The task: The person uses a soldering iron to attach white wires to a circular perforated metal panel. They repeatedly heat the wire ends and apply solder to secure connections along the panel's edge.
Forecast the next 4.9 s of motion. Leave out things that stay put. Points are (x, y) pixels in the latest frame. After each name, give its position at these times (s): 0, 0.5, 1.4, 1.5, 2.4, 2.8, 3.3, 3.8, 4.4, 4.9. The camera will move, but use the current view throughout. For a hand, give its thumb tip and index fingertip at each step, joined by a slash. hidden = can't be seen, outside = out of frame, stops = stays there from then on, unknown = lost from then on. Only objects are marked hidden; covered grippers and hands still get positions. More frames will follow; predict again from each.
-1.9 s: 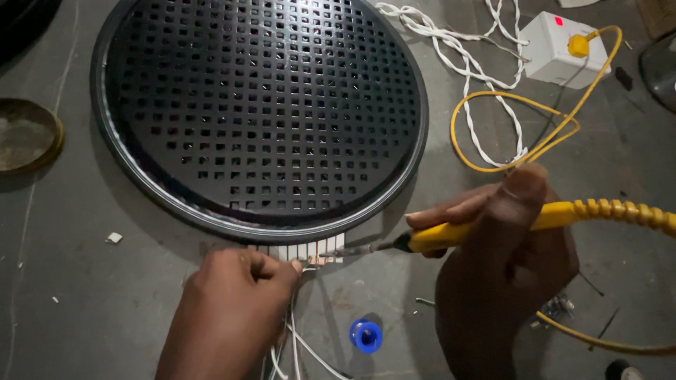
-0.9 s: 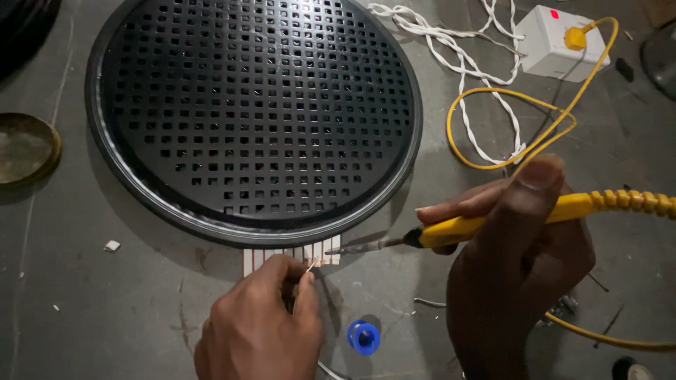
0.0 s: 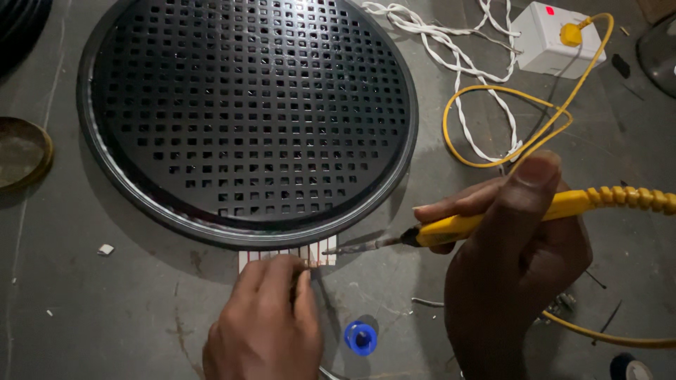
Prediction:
yellow soldering iron: (454, 228) (466, 226) (539, 219) (538, 218) (541, 218) (485, 223) (426, 237) (419, 235) (424, 236) (427, 236)
left hand: (305, 285)/(298, 267) (305, 284)/(294, 265) (305, 287)/(292, 269) (303, 288)/(290, 267) (301, 284)/(291, 270) (304, 283)/(292, 272) (308, 281)/(293, 277) (306, 284)/(294, 285) stops
right hand: (548, 161)/(464, 209) (565, 160)/(474, 210) (634, 166)/(556, 204) (634, 164)/(553, 204) (650, 161)/(544, 217) (589, 159)/(498, 209) (508, 175)/(443, 210) (488, 181)/(433, 213) (501, 177)/(435, 215) (508, 173)/(439, 215)

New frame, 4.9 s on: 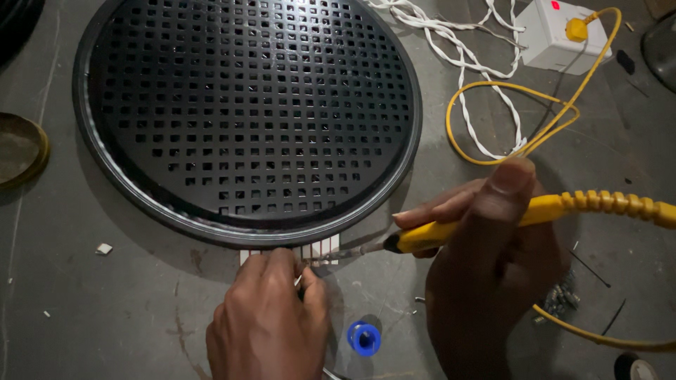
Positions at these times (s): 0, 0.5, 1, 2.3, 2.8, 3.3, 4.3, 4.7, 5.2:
yellow soldering iron: (434, 235) (437, 236) (513, 220) outside (654, 226) (537, 214) (551, 215) stops
short white wire: (298, 280) (299, 280) (316, 310) stops
short white wire: hidden hidden hidden (449, 348) (391, 354) (285, 301) (293, 295) (302, 294) (307, 287)
left hand: (307, 285)/(295, 287) (308, 285)/(295, 283) (307, 339)/(305, 304) (419, 332)/(411, 334) (390, 352)/(364, 347) (276, 308)/(266, 303) (287, 308)/(282, 308) (297, 306)/(294, 301) (303, 298)/(298, 279)
right hand: (520, 171)/(446, 214) (526, 170)/(453, 214) (630, 177)/(528, 218) outside outside/(663, 212) (624, 159)/(551, 197) (647, 157)/(552, 209) (657, 157)/(560, 208) (662, 153)/(552, 216)

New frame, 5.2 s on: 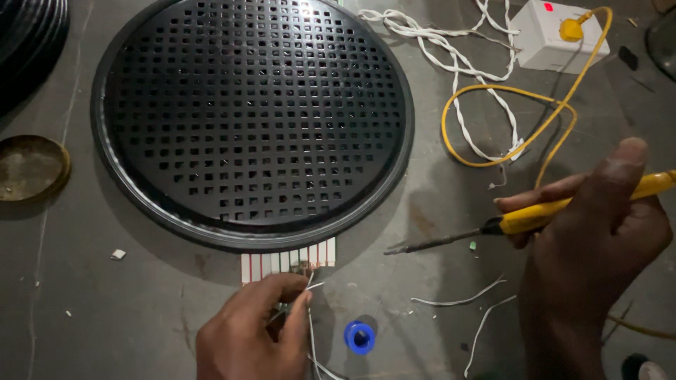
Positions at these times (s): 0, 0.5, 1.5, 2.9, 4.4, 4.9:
yellow soldering iron: (537, 215) (515, 218) (466, 225) (450, 167) (603, 197) (509, 239)
short white wire: (308, 289) (303, 290) (318, 281) (290, 304) (317, 285) (316, 279)
left hand: (305, 299)/(300, 281) (309, 294)/(304, 281) (308, 294)/(310, 270) (324, 299)/(320, 305) (306, 303)/(305, 284) (306, 300)/(304, 284)
right hand: (636, 149)/(540, 214) (607, 149)/(516, 213) (559, 154)/(481, 209) (363, 295)/(357, 263) (662, 222)/(629, 216) (621, 199)/(552, 227)

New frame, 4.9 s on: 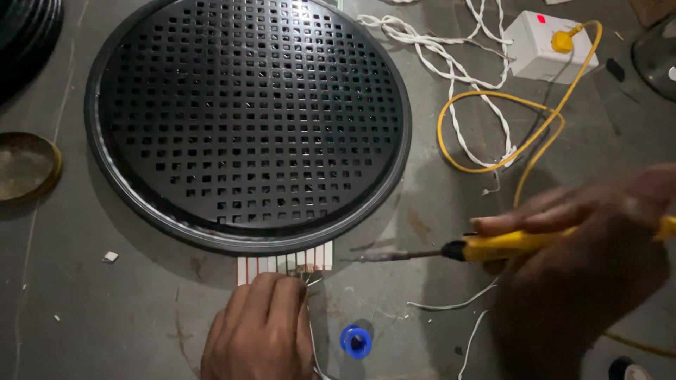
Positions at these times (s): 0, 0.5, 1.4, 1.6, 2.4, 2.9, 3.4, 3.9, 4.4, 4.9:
yellow soldering iron: (507, 245) (459, 248) (430, 250) (427, 250) (438, 251) (425, 252) (422, 251) (450, 247) (541, 242) (533, 235)
right hand: (617, 208)/(548, 233) (579, 169)/(491, 222) (525, 177)/(445, 235) (520, 180)/(441, 235) (543, 168)/(464, 232) (516, 177)/(444, 237) (510, 180)/(438, 235) (563, 174)/(476, 229) (653, 194)/(575, 229) (637, 177)/(562, 220)

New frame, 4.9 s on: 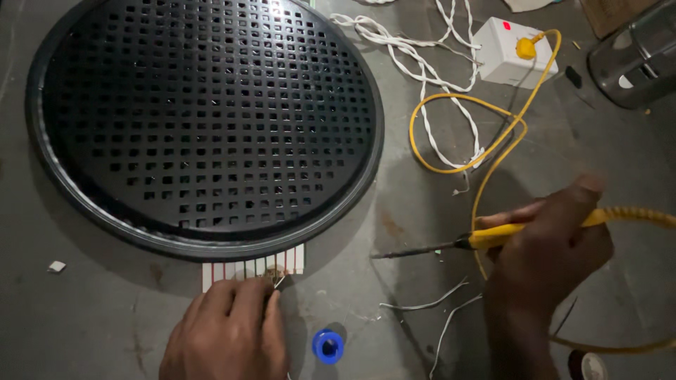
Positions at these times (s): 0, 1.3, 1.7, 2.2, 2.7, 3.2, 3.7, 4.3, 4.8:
yellow soldering iron: (501, 234) (402, 249) (397, 248) (396, 249) (403, 250) (416, 247) (425, 244) (435, 242) (463, 239)
short white wire: (279, 283) (286, 283) (287, 283) (286, 284) (286, 283) (287, 283) (285, 284) (272, 299) (272, 304)
left hand: (271, 308)/(267, 283) (276, 305)/(274, 289) (277, 311)/(277, 296) (276, 309)/(276, 293) (281, 305)/(276, 288) (279, 307)/(275, 289) (279, 307)/(275, 287) (281, 304)/(274, 289) (278, 301)/(270, 293)
right hand: (595, 178)/(528, 219) (490, 178)/(421, 231) (484, 177)/(411, 233) (482, 177)/(409, 232) (497, 178)/(424, 233) (510, 176)/(440, 225) (522, 170)/(448, 227) (534, 174)/(458, 226) (569, 185)/(494, 227)

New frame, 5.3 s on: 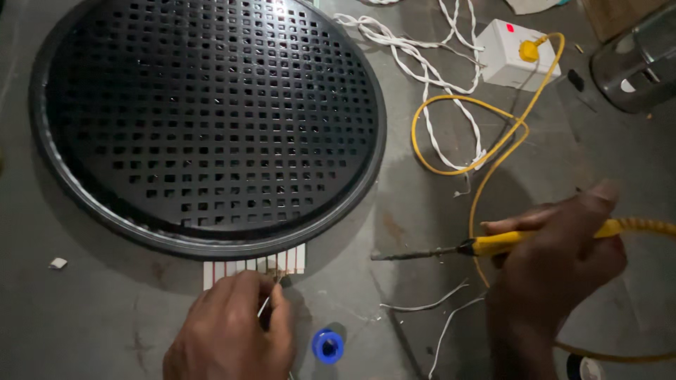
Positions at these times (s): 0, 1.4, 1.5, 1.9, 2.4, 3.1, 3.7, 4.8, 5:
yellow soldering iron: (505, 242) (447, 253) (435, 257) (401, 265) (396, 261) (413, 261) (418, 259) (459, 250) (460, 249)
short white wire: (263, 306) (268, 304) (271, 304) (274, 304) (275, 302) (275, 301) (273, 300) (271, 322) (281, 289)
left hand: (275, 301)/(267, 295) (283, 295)/(272, 283) (284, 294)/(273, 282) (284, 294)/(276, 279) (283, 300)/(277, 293) (282, 297)/(276, 288) (283, 298)/(275, 296) (277, 317)/(272, 310) (281, 318)/(276, 291)
right hand: (609, 187)/(529, 233) (564, 186)/(480, 229) (550, 185)/(467, 229) (496, 192)/(432, 237) (483, 198)/(421, 239) (515, 190)/(443, 240) (522, 187)/(444, 236) (577, 186)/(490, 234) (576, 185)/(489, 235)

